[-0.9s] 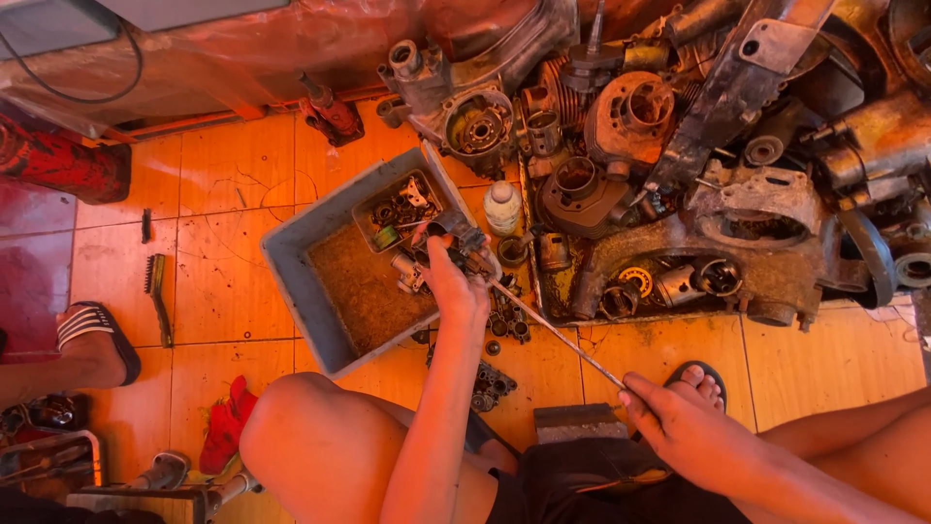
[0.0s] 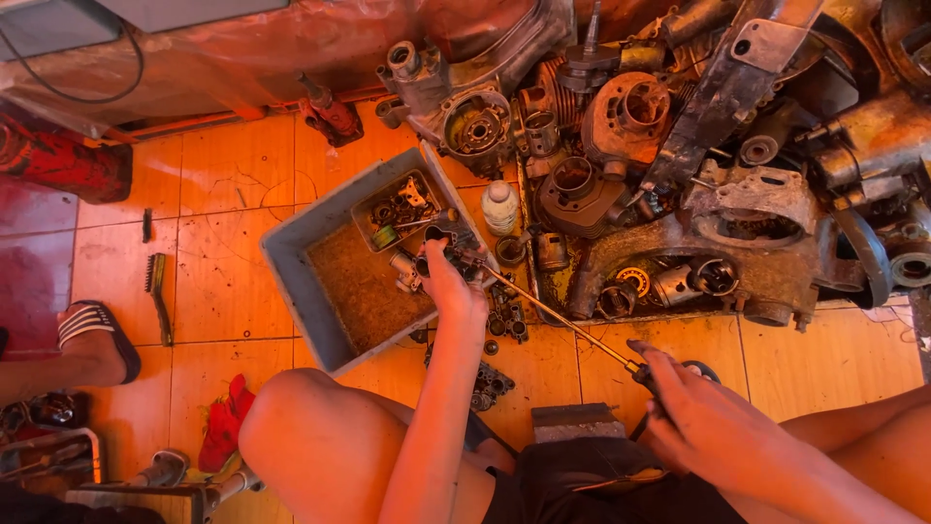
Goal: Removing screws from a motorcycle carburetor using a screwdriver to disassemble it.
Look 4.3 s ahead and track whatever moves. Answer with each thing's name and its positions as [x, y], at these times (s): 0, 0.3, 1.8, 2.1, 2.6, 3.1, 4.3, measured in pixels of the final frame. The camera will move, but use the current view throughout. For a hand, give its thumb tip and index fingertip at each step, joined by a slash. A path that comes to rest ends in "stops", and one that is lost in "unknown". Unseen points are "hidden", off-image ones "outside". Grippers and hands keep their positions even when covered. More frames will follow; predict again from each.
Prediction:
long screwdriver with dark handle: [599, 346] [613, 324] [625, 354] [644, 335] [636, 348] [641, 345] [649, 343]
small dark metal carburetor: [457, 253] [464, 244] [474, 246] [476, 251] stops
left hand: [446, 241]/[434, 249] [452, 229]/[455, 236] [463, 235]/[471, 234] [466, 237]/[476, 235] stops
right hand: [646, 410]/[634, 351] [681, 384]/[655, 336] [682, 427]/[673, 397] [737, 372]/[753, 325] [702, 434]/[733, 372] [717, 422]/[726, 354] [713, 423]/[766, 346]

